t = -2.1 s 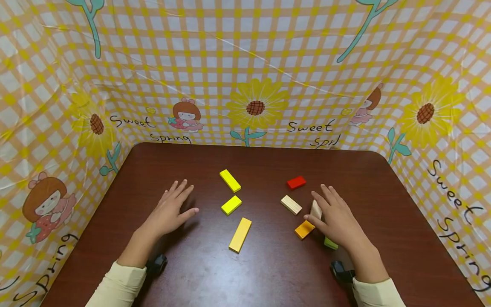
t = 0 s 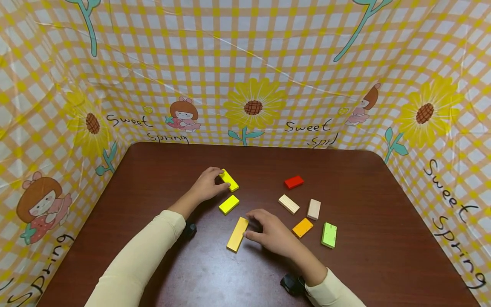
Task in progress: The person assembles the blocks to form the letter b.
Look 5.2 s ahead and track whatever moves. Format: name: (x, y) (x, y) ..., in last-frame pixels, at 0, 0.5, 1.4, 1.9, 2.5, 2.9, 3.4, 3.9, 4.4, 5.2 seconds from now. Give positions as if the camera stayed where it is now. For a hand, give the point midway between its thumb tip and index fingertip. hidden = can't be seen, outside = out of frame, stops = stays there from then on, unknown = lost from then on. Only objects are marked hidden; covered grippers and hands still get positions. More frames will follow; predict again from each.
long bright yellow block: (229, 179) (229, 180) (229, 179) (230, 179) (230, 179) (232, 179) (236, 179) (241, 179) (243, 178) hidden
long yellow-orange block: (238, 235) (238, 234) (235, 233) (239, 230) (239, 226) (242, 222) (244, 213) (244, 207) (243, 204) (243, 202)
right hand: (258, 224) (254, 230) (249, 234) (252, 229) (254, 225) (255, 221) (257, 213) (257, 207) (256, 203) (256, 201)

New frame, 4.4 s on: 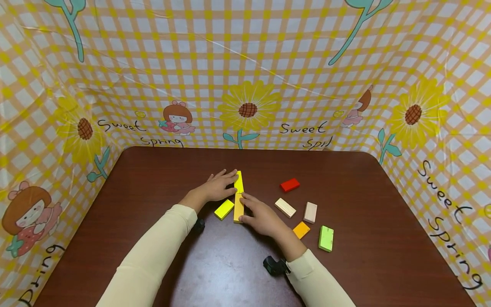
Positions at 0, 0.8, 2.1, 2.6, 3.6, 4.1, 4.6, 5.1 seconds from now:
right hand: (253, 207) (253, 204) (253, 205) (253, 205) (256, 204) (266, 202) (287, 199) (301, 204)

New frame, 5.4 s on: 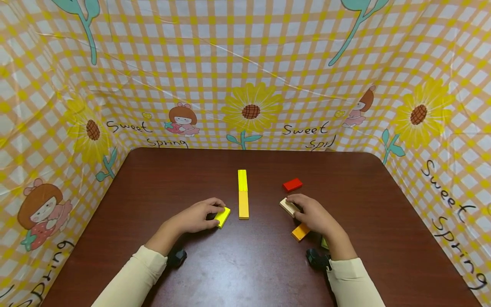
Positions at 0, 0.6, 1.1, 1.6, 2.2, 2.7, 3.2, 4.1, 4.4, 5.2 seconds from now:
short bright yellow block: (222, 217) (222, 228) (227, 233) (238, 237) (242, 235) (242, 234) (242, 234) (243, 230) stops
striped natural wood block: (289, 207) (286, 208) (283, 209) (279, 213) (274, 221) (269, 228) (265, 236) (251, 253) (251, 253) (244, 253)
left hand: (236, 215) (235, 227) (240, 231) (249, 233) (254, 233) (253, 234) (254, 234) (255, 231) stops
right hand: (302, 204) (297, 209) (296, 209) (291, 213) (286, 220) (283, 228) (279, 235) (266, 253) (265, 255) (256, 252)

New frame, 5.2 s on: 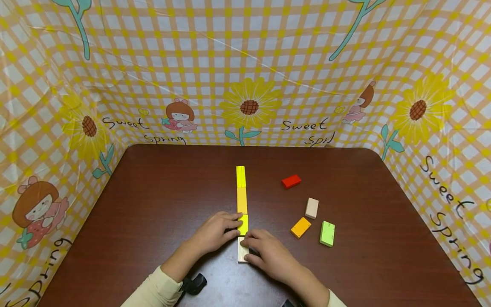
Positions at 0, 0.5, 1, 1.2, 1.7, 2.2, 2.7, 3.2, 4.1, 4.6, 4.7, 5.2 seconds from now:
red block: (291, 181) (291, 181) (291, 181) (291, 181) (291, 181) (291, 181) (291, 181) (290, 181) (288, 184) (279, 191) (276, 193) (270, 200)
right hand: (255, 248) (253, 246) (253, 245) (253, 245) (268, 222) (290, 196) (297, 187) (300, 182) (298, 183) (289, 191) (288, 193) (282, 199)

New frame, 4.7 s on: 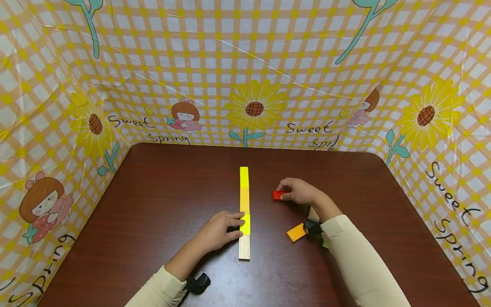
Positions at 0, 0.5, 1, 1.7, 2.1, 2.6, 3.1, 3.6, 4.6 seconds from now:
red block: (280, 195) (273, 202) (268, 207) (266, 211) (263, 214) stops
right hand: (291, 195) (285, 201) (280, 206) (278, 210) (275, 213) (272, 215) stops

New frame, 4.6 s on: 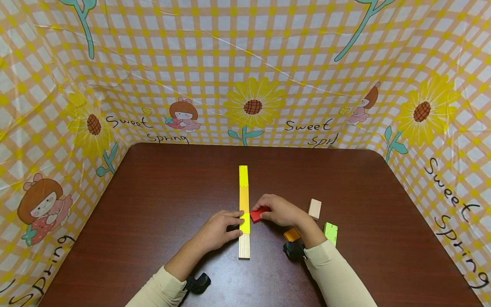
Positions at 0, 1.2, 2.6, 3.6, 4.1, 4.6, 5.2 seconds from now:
short orange block: (292, 235) (292, 235) (291, 229) (286, 222) (284, 221) (283, 218) (282, 217)
right hand: (269, 213) (292, 205) (303, 228) (298, 222) (296, 219) (296, 216) (295, 215)

